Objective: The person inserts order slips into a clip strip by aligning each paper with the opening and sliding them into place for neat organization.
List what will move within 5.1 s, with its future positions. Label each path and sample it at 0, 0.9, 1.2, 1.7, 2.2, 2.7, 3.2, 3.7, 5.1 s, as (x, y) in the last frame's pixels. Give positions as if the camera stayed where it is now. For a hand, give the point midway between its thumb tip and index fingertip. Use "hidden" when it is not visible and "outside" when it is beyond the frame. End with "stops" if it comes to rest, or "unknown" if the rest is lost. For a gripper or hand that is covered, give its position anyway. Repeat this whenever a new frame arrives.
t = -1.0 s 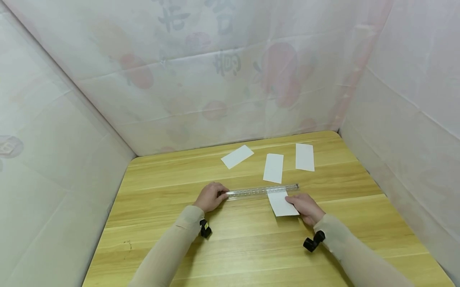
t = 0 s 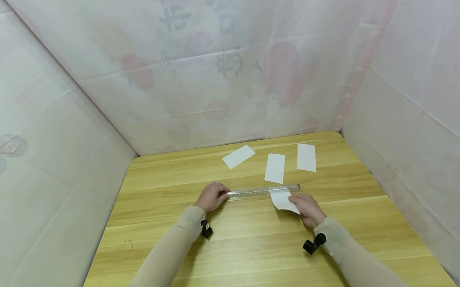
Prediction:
white paper order slip: (283, 201) (286, 201) (288, 201) (289, 201) (289, 200) (291, 199) (291, 200) (292, 199) (295, 206)
right hand: (296, 199) (299, 199) (300, 199) (302, 199) (303, 199) (303, 198) (304, 199) (306, 198) (306, 208)

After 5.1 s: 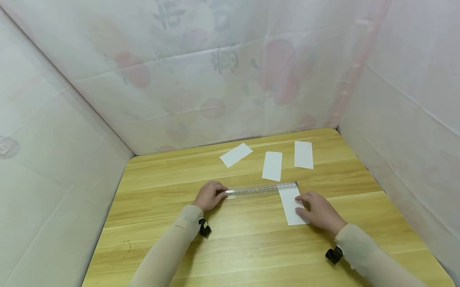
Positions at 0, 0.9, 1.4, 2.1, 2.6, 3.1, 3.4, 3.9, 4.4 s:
left hand: (235, 193) (235, 193) (234, 193) (235, 193) (235, 193) (236, 193) (249, 187) (274, 180) unknown
right hand: (304, 205) (303, 210) (304, 208) (300, 186) (295, 187) (296, 186) stops

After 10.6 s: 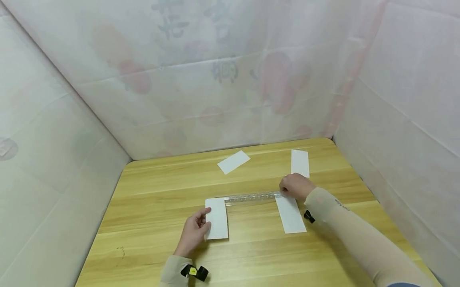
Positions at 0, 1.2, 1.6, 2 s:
white paper order slip: (216, 218) (225, 223) (225, 222) hidden
left hand: (217, 217) (226, 221) (226, 221) unknown

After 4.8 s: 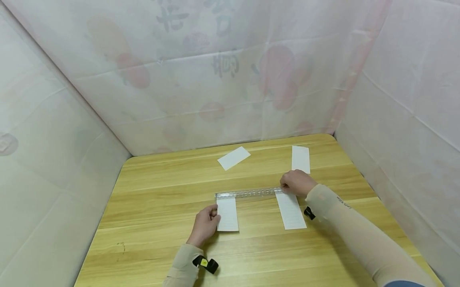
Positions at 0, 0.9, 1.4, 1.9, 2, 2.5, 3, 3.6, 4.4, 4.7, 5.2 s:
white paper order slip: (227, 212) (228, 211) (229, 211) (230, 211) (231, 211) (233, 211) (235, 211) (237, 210) (240, 210) stops
left hand: (225, 211) (226, 210) (226, 210) (226, 210) (227, 210) (230, 209) (232, 209) (234, 209) (237, 209) stops

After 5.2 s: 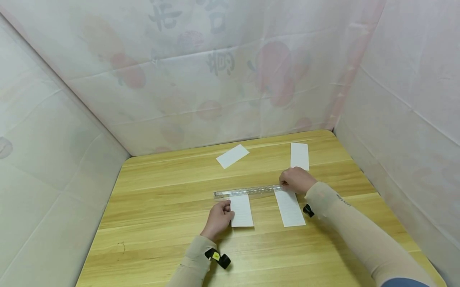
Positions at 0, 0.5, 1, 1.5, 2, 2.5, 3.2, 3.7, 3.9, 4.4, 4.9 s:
white paper order slip: (242, 208) (243, 208) (245, 208) (247, 208) (248, 208) (249, 208) (252, 208) (253, 208) stops
left hand: (238, 207) (240, 207) (243, 207) (245, 207) (246, 207) (247, 207) (249, 206) (251, 206) stops

